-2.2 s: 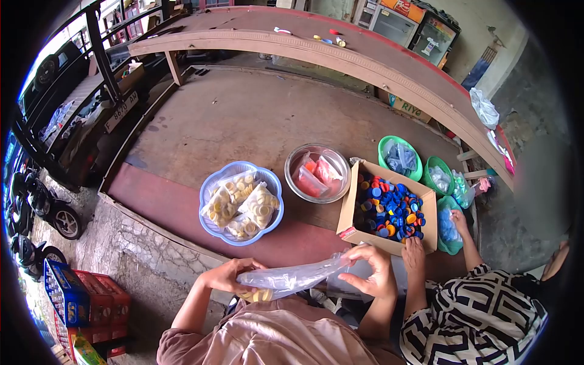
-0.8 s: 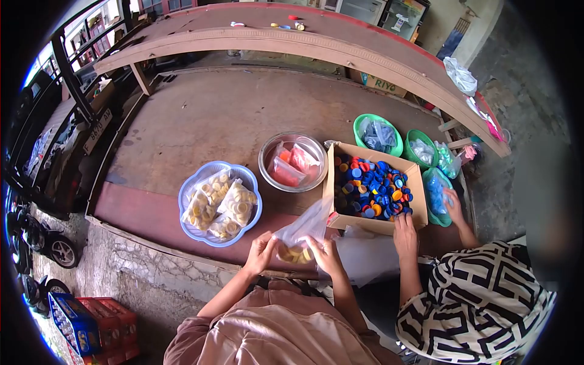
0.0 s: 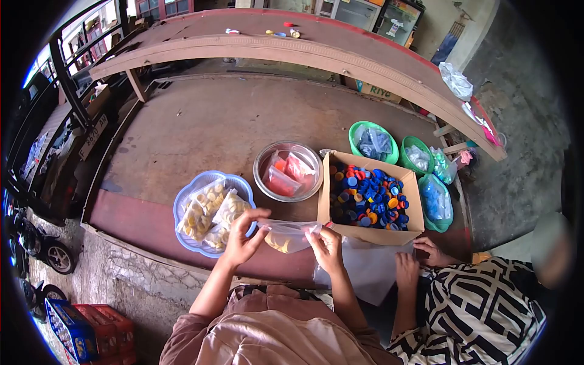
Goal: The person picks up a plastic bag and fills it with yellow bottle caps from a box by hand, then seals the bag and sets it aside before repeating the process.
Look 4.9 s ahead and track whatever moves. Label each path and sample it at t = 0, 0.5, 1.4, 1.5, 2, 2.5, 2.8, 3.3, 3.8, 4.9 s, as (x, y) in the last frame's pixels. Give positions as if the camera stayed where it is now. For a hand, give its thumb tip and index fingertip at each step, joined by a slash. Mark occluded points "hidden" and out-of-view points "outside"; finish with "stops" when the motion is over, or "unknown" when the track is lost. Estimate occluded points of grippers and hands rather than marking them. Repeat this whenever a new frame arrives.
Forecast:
clear plastic bag filled with yellow caps: (288, 237) (287, 260) (280, 236) (277, 235) (284, 235) (292, 226) (285, 227) (285, 233) stops
left hand: (267, 228)/(269, 222) (250, 250)/(260, 243) (265, 243)/(267, 242) (266, 240)/(267, 237) (268, 252)/(269, 246) (272, 242)/(268, 243) (267, 234)/(265, 237) (281, 232)/(275, 231) (270, 225)/(271, 227) (264, 223)/(266, 212)
right hand: (305, 236)/(304, 232) (302, 257)/(294, 249) (296, 250)/(292, 246) (296, 244)/(291, 242) (299, 248)/(298, 247) (306, 236)/(303, 239) (300, 236)/(300, 242) (299, 234)/(301, 241) (293, 230)/(301, 224) (305, 226)/(306, 214)

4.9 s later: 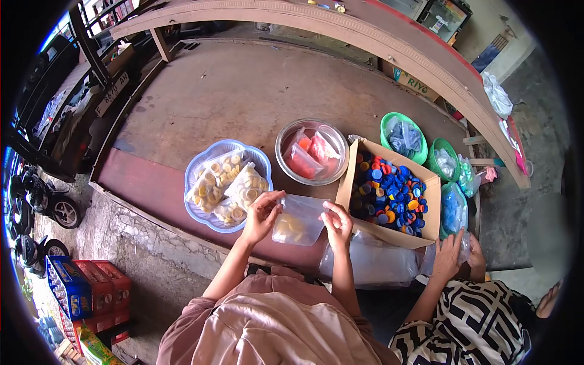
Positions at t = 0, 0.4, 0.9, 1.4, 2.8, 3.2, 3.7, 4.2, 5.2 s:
left hand: (279, 206)/(283, 194) (281, 210)/(282, 198) (279, 210)/(279, 206) (277, 210)/(279, 208) (278, 222)/(273, 220) (279, 219)/(276, 219) (276, 214)/(272, 215) (278, 227)/(279, 218) (271, 239)/(272, 234)
right hand: (322, 215)/(325, 203) (321, 216)/(325, 203) (325, 211)/(326, 208) (320, 217)/(318, 213) (323, 218)/(322, 214) (322, 218)/(322, 214) (323, 217)/(322, 216) (316, 230)/(316, 222) (312, 243)/(313, 236)

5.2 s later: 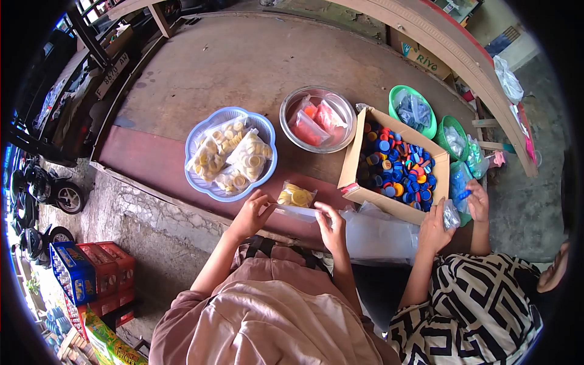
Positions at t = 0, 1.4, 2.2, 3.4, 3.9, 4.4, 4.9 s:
clear plastic bag filled with yellow caps: (297, 201) (298, 202) (297, 196) (293, 196) (290, 200) (274, 223) (222, 169)
left hand: (274, 208)/(276, 202) (278, 209)/(279, 202) (280, 197)/(279, 192) (274, 201)/(275, 194) (274, 200)/(275, 196) (257, 201)/(264, 201) (204, 148)/(202, 144)
right hand: (317, 213)/(318, 205) (322, 215)/(323, 208) (318, 209)/(319, 201) (311, 206)/(310, 201) (314, 201)/(313, 195) (302, 202)/(298, 199) (244, 149)/(240, 146)

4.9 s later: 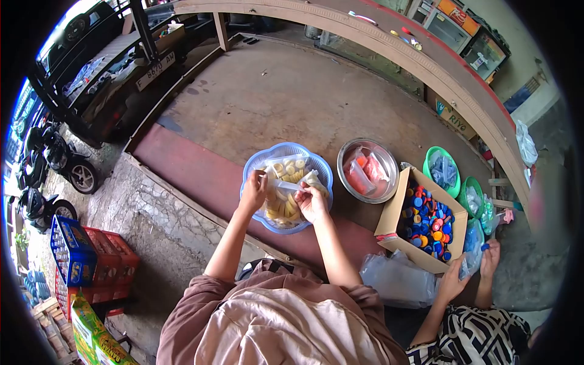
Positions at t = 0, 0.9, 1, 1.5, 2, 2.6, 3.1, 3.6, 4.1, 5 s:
long clear plastic bag: hidden hidden hidden (399, 278) (401, 279) (387, 257) (380, 230) (378, 223) (377, 228) (378, 221)
left hand: (268, 179)/(266, 173) (307, 210)/(303, 181) (308, 209)/(304, 178) (344, 364)/(382, 345) outside (352, 246)/(361, 246) (310, 210)/(310, 191) (319, 185)/(326, 184) (322, 177)/(326, 186) (377, 260)/(377, 246)
right hand: (305, 187)/(301, 183) (387, 272)/(397, 267) (383, 276)/(393, 272) (381, 278)/(387, 277) (404, 275)/(408, 274) (424, 257)/(419, 240) (435, 247)/(433, 236) (431, 236)/(431, 229) (424, 247)/(425, 241) (379, 250)/(379, 245)

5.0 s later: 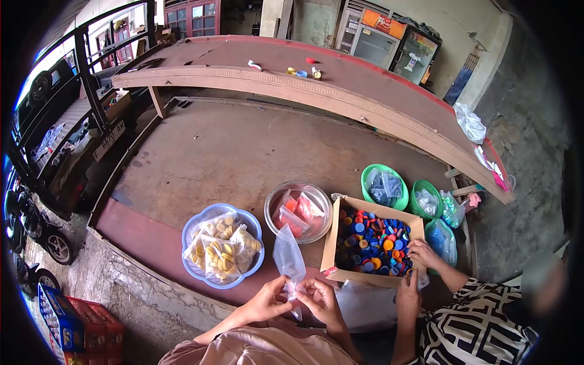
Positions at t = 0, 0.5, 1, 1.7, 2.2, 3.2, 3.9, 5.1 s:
long clear plastic bag: (290, 265) (290, 282) (298, 282) (301, 281) (303, 251) (296, 303) (295, 283) (292, 296)
left hand: (297, 301)/(296, 288) (288, 286)/(293, 292) (288, 289)/(296, 291) (296, 287)/(291, 262) (292, 268)/(283, 262) (298, 318)/(309, 284) (296, 293)/(294, 265) (297, 307)/(286, 279)
right hand: (298, 291)/(297, 287) (310, 279)/(312, 278) (317, 276)/(311, 286) (317, 262)/(306, 262) (295, 290)/(293, 284) (292, 312)/(299, 292) (347, 259)/(349, 249) (352, 251)/(352, 243)

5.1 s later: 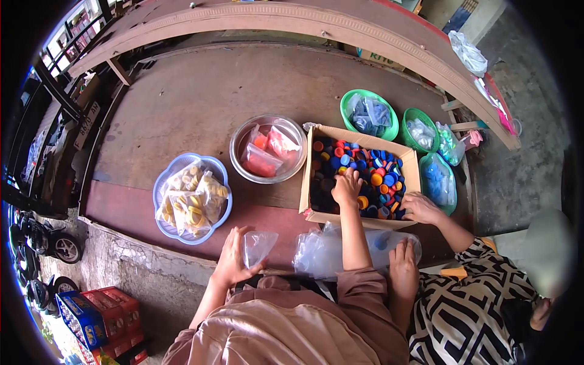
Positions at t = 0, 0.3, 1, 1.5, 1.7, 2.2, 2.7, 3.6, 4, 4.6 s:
long clear plastic bag: (257, 247) (255, 243) (264, 227) (263, 219) (264, 219) (266, 220) (267, 224) (269, 224) (263, 223) (263, 224)
yellow bottle cap: (342, 171) (346, 170) (354, 170) (340, 177) (342, 177) (298, 203) (259, 225) (263, 224) (256, 225) (256, 225)
left hand: (264, 260)/(249, 229) (260, 256)/(249, 225) (267, 242)/(260, 209) (269, 235)/(261, 202) (269, 234)/(261, 201) (275, 233)/(271, 202) (272, 236)/(263, 206) (274, 236)/(266, 206) (268, 236)/(260, 207) (267, 236)/(259, 208)
right hand: (333, 188)/(334, 179) (328, 190)/(330, 176) (363, 165)/(348, 163) (337, 170)/(329, 178) (337, 171)/(329, 176) (268, 224)/(266, 214) (320, 175)/(320, 167) (329, 175)/(324, 172) (325, 177)/(321, 170) (331, 181)/(327, 173)

